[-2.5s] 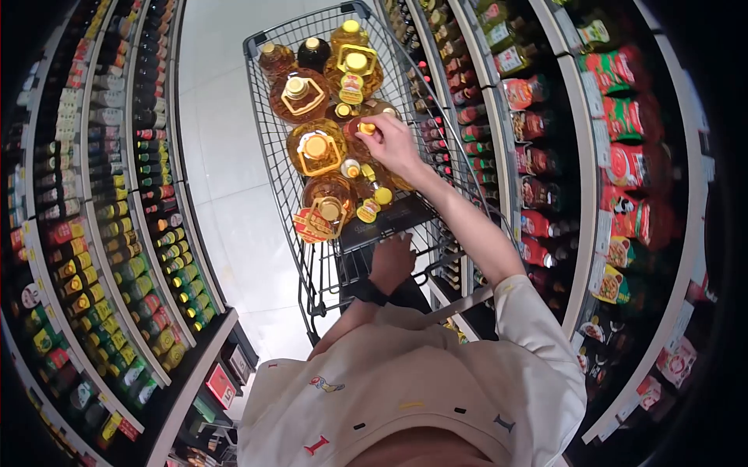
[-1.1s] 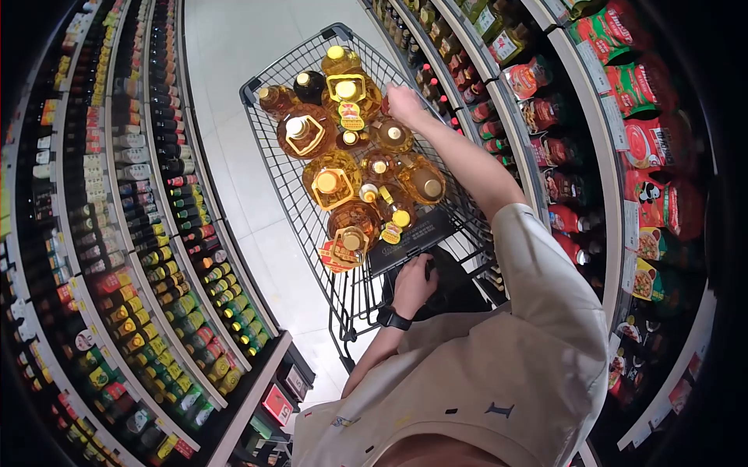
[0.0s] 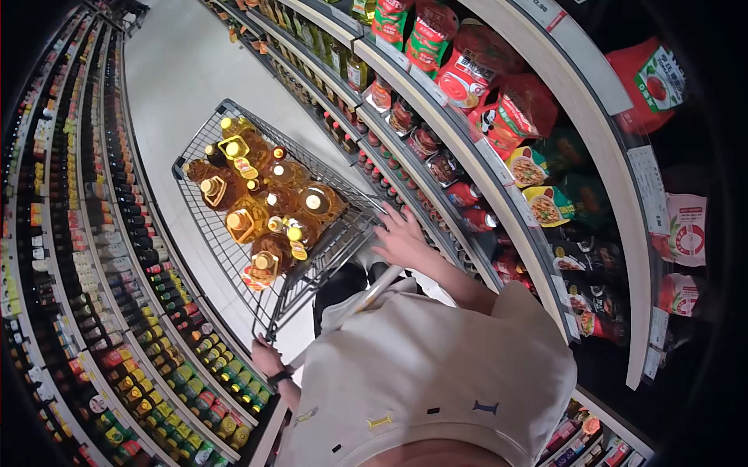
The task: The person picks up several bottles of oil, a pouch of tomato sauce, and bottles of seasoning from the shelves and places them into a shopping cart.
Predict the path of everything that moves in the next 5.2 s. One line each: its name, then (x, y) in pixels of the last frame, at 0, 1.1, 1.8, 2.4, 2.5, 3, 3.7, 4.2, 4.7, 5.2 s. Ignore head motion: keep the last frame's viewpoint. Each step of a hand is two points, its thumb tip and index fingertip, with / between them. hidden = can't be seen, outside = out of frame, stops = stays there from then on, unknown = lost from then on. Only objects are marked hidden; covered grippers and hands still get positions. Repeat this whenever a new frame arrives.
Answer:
red tomato sauce pouch: (473, 72) (485, 95) (481, 95) (375, 227) (357, 220) (340, 218) (340, 211) (289, 200) (255, 226) (210, 155)
left hand: (259, 332)/(265, 344) (302, 250)/(267, 229) (316, 269)/(284, 248) (344, 327)/(369, 266) (360, 332)/(368, 280) (372, 328)/(364, 295) (328, 297)/(320, 266) (252, 237)/(237, 230) (239, 242)/(228, 240) (182, 171)/(178, 162)
right hand: (377, 250)/(378, 228) (489, 80)/(508, 74) (487, 88)/(513, 83) (373, 160)/(363, 197) (344, 156)/(335, 190) (356, 215)/(330, 237) (297, 235)/(277, 200) (235, 231)/(239, 222) (206, 237)/(211, 230) (183, 174)/(179, 165)

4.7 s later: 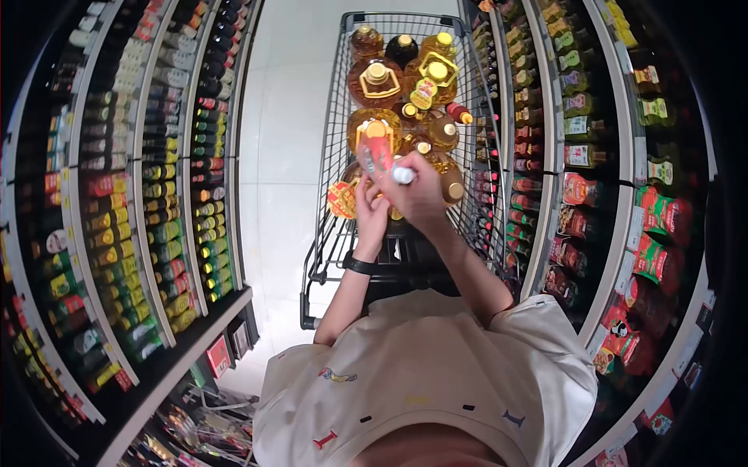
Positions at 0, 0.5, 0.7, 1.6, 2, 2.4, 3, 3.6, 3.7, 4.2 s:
wire shopping cart: (403, 152) (403, 152) (403, 152) (413, 111) (423, 89) (434, 57) (427, 18) (432, 7) (434, 3) outside
red tomato sauce pouch: (380, 161) (380, 48) (406, 24) outside stops
left hand: (388, 194)/(370, 174) (393, 56)/(390, 38) (392, 48)/(379, 35) (339, 79)/(335, 74) (349, 46)/(339, 38) (363, 47)/(350, 18) (368, 14)/outside outside outside outside
right hand: (380, 176)/(393, 174) (409, 68)/(416, 54) (426, 18)/(424, 10) (512, 176)/(524, 163) (506, 179)/(508, 175) (514, 133)/(516, 135) (547, 58)/(549, 59) (665, 97)/(674, 104) (665, 91)/(675, 99) unknown

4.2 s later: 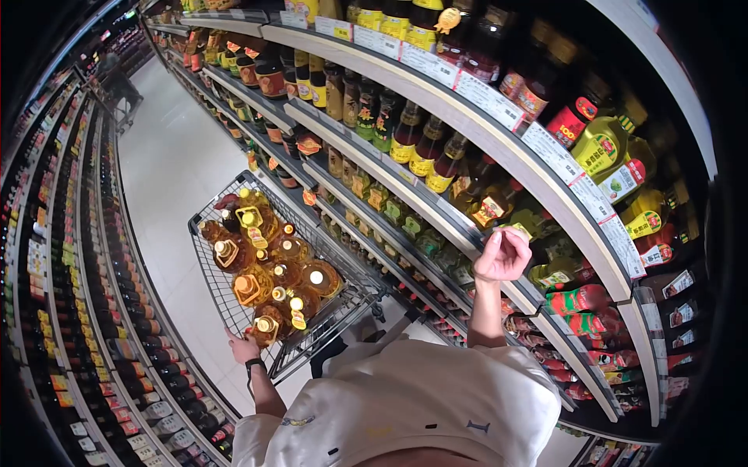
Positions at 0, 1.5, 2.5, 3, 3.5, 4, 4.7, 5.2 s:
wire shopping cart: (280, 274) (240, 246) stops
dark-labelled seasoning bottle with gold cap: (538, 89) (359, 176) (266, 219) (286, 270) (272, 248) (288, 271) hidden hidden
left hand: (248, 336)/(224, 327) (253, 216)/(272, 201) (235, 237)/(274, 234) (265, 284)/(278, 279) (264, 261)/(267, 258) (283, 280)/(285, 276) stops
right hand: (496, 233)/(509, 233) (312, 153)/(359, 87) (244, 204)/(246, 175) (275, 259)/(274, 250) (262, 253)/(266, 245) (282, 265)/(284, 263) stops

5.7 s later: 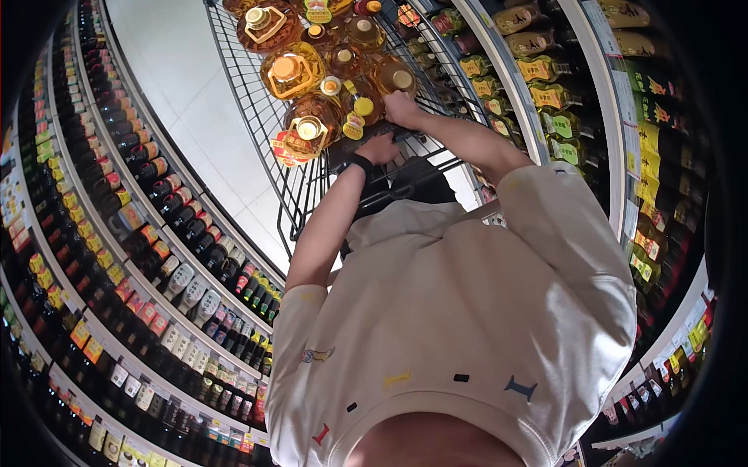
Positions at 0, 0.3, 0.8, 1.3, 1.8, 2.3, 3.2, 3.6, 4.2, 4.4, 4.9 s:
wire shopping cart: (339, 88) (340, 93) (341, 96) (344, 96) (337, 86) (327, 86) (323, 76) (321, 77) stops
left hand: (396, 148)/(393, 136) (393, 153)/(394, 139) (397, 160)/(396, 142) (398, 161)/(398, 146) (395, 156)/(393, 139) (350, 141)/(337, 126) (314, 136)/(307, 136) stops
right hand: (389, 114)/(391, 108) (393, 119)/(390, 110) (392, 126)/(393, 117) (393, 123)/(393, 116) (391, 121)/(392, 116) (384, 112)/(386, 105) (316, 43)/(319, 30) (313, 38)/(311, 27) (317, 46)/(318, 37) stops

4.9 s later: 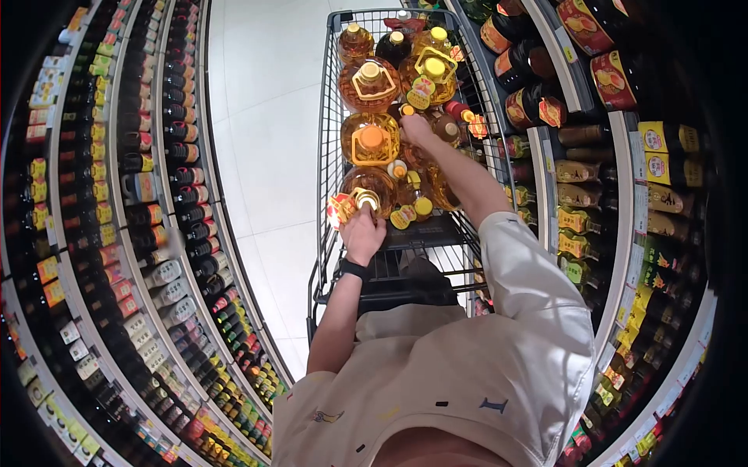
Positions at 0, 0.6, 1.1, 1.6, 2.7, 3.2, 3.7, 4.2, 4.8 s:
wire shopping cart: (406, 163) (404, 162) (405, 159) (406, 155) (479, 177) (466, 160) (453, 160) (459, 165) (387, 108)
left hand: (379, 218)/(371, 215) (380, 218)/(372, 214) (380, 219)/(371, 214) (381, 219)/(371, 216) (481, 265)/(478, 241) (485, 273)/(496, 254) (489, 273)/(497, 255) (492, 276)/(500, 253) (593, 390)/(604, 366)
right hand: (405, 129)/(406, 124) (401, 129)/(405, 127) (408, 127)/(415, 121) (404, 131)/(415, 124) (610, 355)/(615, 346) unknown

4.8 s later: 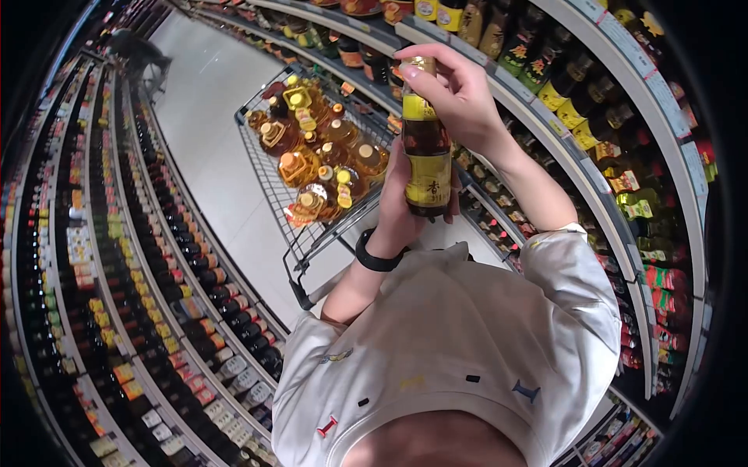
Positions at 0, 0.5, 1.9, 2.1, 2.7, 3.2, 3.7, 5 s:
wire shopping cart: (327, 163) (327, 163) (327, 163) (327, 163) (327, 163) (315, 132) (306, 126) (286, 114)
yellow-labelled sesame oil bottle: (427, 142) (363, 165) (292, 128) (287, 119) (286, 72) (293, 77) (291, 76) (266, 68)
left hand: (397, 152)/(429, 139) (334, 179)/(383, 169) (274, 136)/(295, 129) (271, 123)/(290, 117) (290, 106)/(289, 106) (288, 108)/(287, 109) (276, 102)/(275, 106) (250, 88)/(251, 93)
right hand: (406, 75)/(398, 62) (329, 118)/(323, 111) (271, 103)/(270, 108) (268, 93)/(267, 100) (275, 67)/(281, 61) (284, 74)/(285, 68) (287, 71)/(288, 66) (262, 64)/(264, 60)

